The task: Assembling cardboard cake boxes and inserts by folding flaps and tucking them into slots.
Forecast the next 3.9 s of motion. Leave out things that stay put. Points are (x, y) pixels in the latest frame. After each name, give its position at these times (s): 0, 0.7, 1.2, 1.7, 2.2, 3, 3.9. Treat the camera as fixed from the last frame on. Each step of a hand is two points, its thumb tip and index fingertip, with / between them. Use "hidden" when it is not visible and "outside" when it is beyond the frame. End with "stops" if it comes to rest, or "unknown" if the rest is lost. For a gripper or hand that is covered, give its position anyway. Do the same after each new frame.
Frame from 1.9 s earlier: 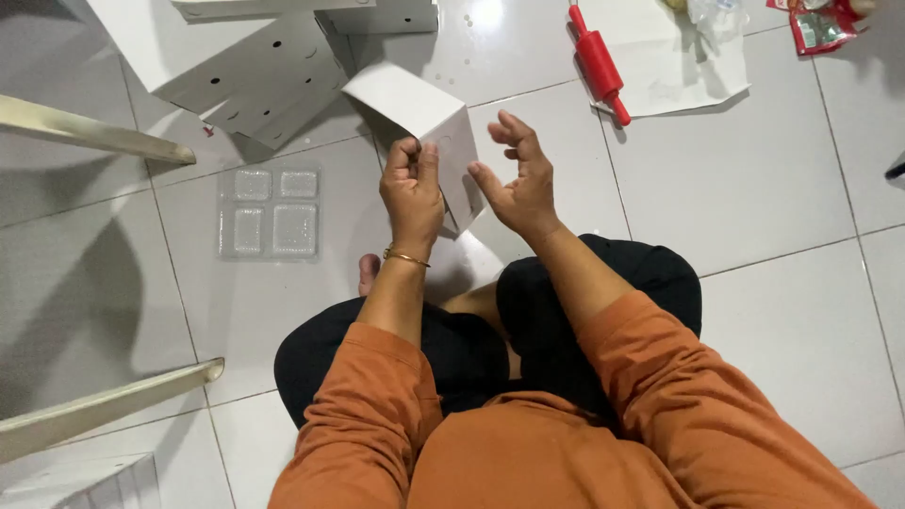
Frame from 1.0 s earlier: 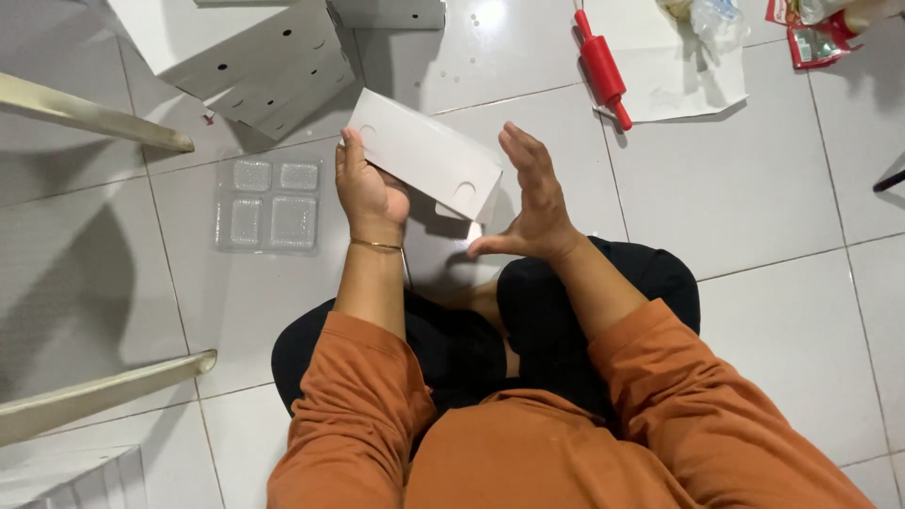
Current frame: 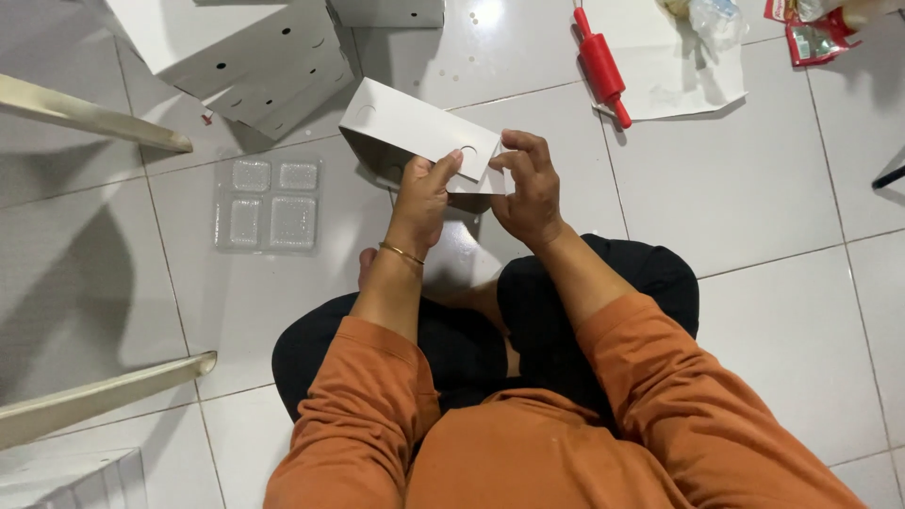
left hand: (462, 150)/(469, 144) (487, 206)/(493, 163) (466, 181)/(465, 163) (484, 176)/(473, 157) (480, 175)/(476, 160) (479, 174)/(478, 158) (476, 175)/(470, 150)

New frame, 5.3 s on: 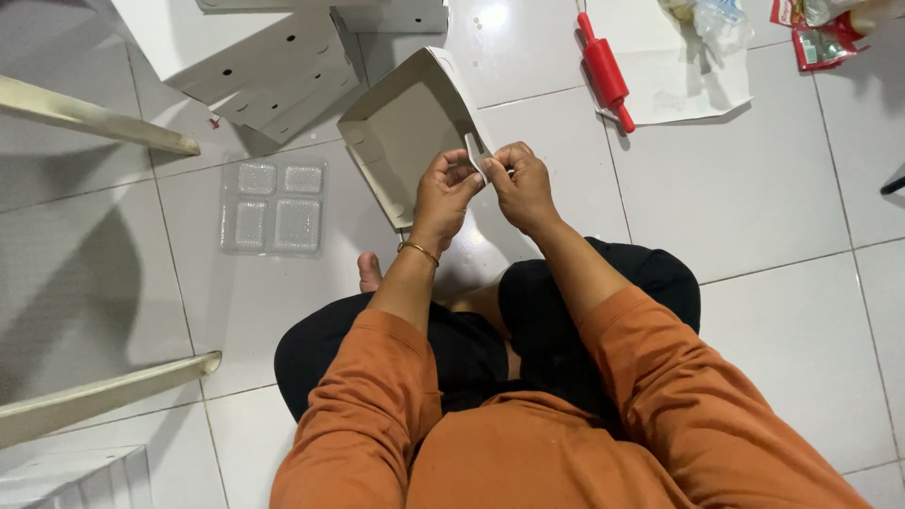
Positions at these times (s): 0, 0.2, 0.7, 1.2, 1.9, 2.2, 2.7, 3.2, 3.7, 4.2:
white cardboard box base: (413, 134) (410, 137) (415, 140) (412, 142) (448, 137) (505, 107) (496, 132) (489, 138) (478, 140) (478, 164)
left hand: (480, 176)/(467, 152) (482, 177)/(469, 151) (475, 172)/(464, 147) (468, 168)/(460, 151) (498, 189)/(490, 184) (487, 163)/(453, 131) (449, 167)/(415, 119) (442, 175)/(418, 126) (433, 166)/(411, 135) (423, 85)/(385, 68)
right hand: (489, 161)/(491, 172) (486, 162)/(488, 174) (490, 167)/(485, 167) (477, 176)/(472, 169) (489, 160)/(545, 113) (562, 120)/(577, 94) (561, 123)/(555, 100) (562, 104)/(539, 99) (521, 119)/(533, 98) (523, 37)/(527, 22)

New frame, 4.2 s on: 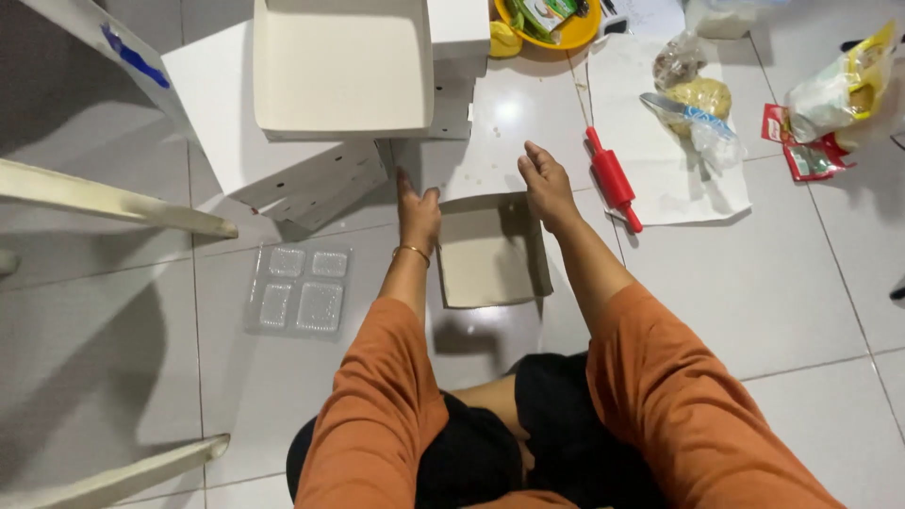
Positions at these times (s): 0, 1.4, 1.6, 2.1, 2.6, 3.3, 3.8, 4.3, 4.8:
stack of white cake boxes: (450, 73) (474, 108) (474, 103) (448, 111) (458, 105) (470, 108) (448, 133) stops
left hand: (434, 187)/(401, 169) (408, 183)/(392, 173) (421, 171)/(391, 143) (343, 137)/(358, 121) (374, 174)/(369, 139) (409, 180)/(390, 132) (327, 212)/(348, 196) (305, 229)/(328, 248) (245, 214)/(233, 211)
right hand: (522, 155)/(527, 141) (579, 103)/(544, 101) (571, 62)/(542, 52) (505, 70)/(502, 52) (553, 60)/(497, 59) (536, 62)/(495, 57) (377, 147)/(389, 151) (373, 175)/(385, 144) (364, 162)/(358, 165)

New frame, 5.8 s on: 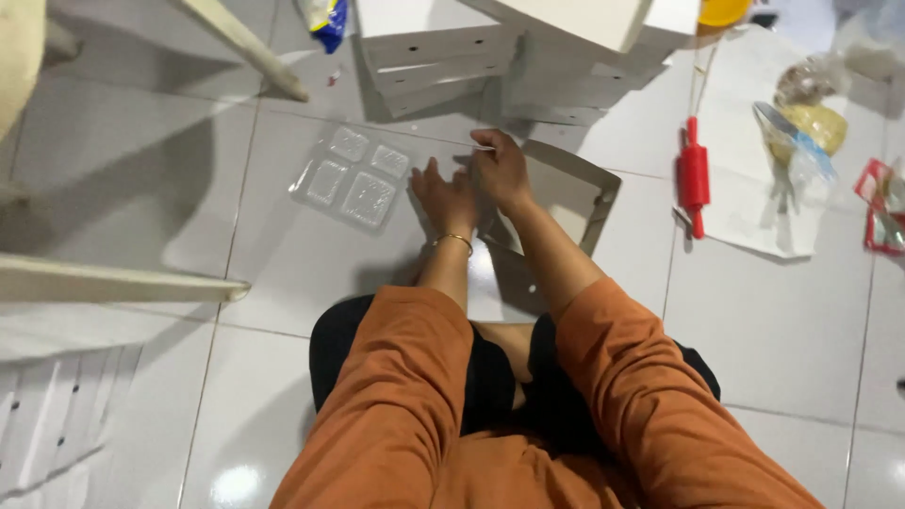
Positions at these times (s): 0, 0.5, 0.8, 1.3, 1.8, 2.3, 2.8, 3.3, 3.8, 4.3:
clear plastic compartment tray: (353, 175) (364, 172) (374, 183) (461, 166) (578, 177) (575, 199) (569, 198) (570, 199) (558, 206) (551, 213)
left hand: (462, 171)/(432, 161) (424, 182)/(401, 175) (436, 187)/(416, 179) (495, 208)/(473, 174) (530, 198)/(501, 166) (507, 195)/(509, 174) (525, 196)/(529, 181) (524, 197)/(511, 166) (499, 207)/(495, 192) (492, 225)/(490, 208)
right hand: (480, 153)/(475, 133) (421, 157)/(422, 139) (434, 163)/(433, 158) (521, 175)/(517, 171) (618, 224)/(620, 219) (598, 226)/(607, 214) (622, 212)/(634, 197) (610, 215)/(620, 208) (589, 230)/(599, 217) (580, 242)/(585, 227)

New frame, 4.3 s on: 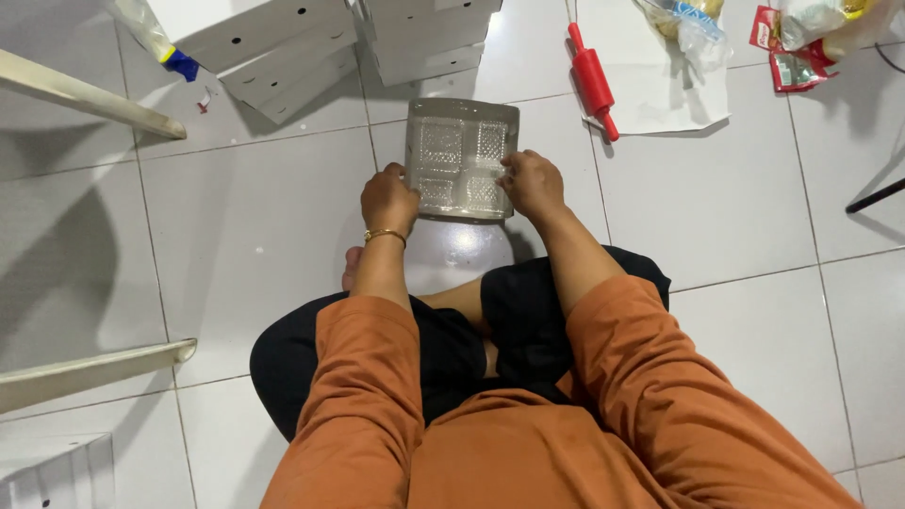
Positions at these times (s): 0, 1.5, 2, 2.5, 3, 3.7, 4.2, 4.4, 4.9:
white cardboard box base: (461, 160) (461, 157) (461, 154) (453, 162) (464, 156) (468, 208) stops
clear plastic compartment tray: (461, 161) (458, 160) (460, 157) (471, 210) (471, 210) (471, 210) (471, 210) (471, 210) hidden
white cardboard box lid: outside outside outside outside outside (460, 122) (493, 117) (470, 124) (471, 139)
left hand: (411, 194)/(405, 178) (423, 203)/(411, 184) (432, 198)/(402, 156) (435, 192)/(406, 151) (434, 178)/(403, 143) (417, 147)/(402, 112) (440, 179)/(433, 161) (425, 192)/(418, 177) (425, 195)/(415, 183)
right hand: (505, 181)/(504, 164) (474, 198)/(465, 180) (444, 208)/(459, 181) (434, 112)/(445, 65) outside (546, 151)/(541, 127) (541, 155)/(537, 139) (523, 174)/(534, 134) (521, 177)/(530, 148)

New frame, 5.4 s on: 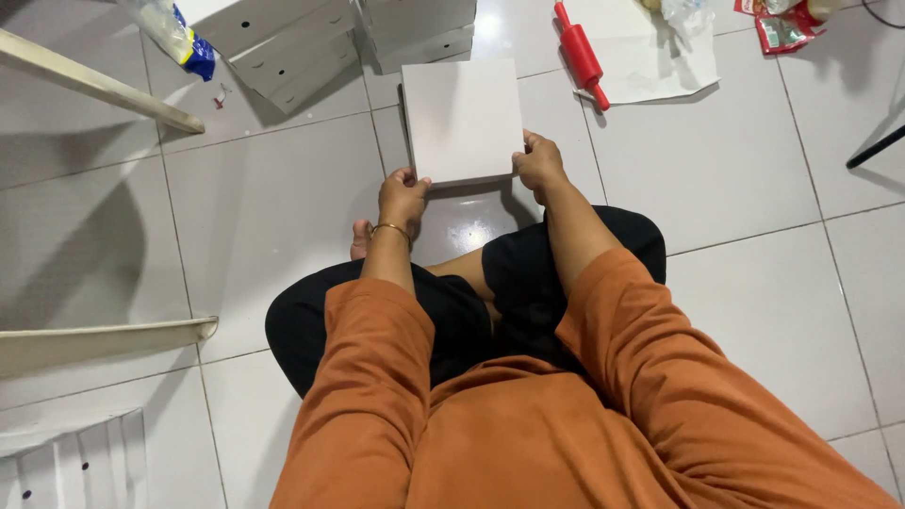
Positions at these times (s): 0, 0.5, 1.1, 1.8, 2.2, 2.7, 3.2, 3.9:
white cardboard box lid: (462, 122) (457, 119) (455, 116) (453, 112) (450, 108) (448, 113) (445, 104) (425, 105)
left hand: (428, 180)/(418, 171) (424, 180)/(413, 172) (424, 175)/(412, 170) (419, 174)/(407, 168) (422, 172)/(408, 165) (421, 178)/(411, 172) (417, 169)/(395, 162) (391, 134)/(374, 121)
right hand: (517, 154)/(523, 132) (516, 154)/(522, 131) (513, 151)/(519, 126) (508, 168)/(510, 133) (507, 164)/(512, 126) (509, 164)/(511, 128) (503, 163)/(510, 125) (498, 127)/(497, 136)

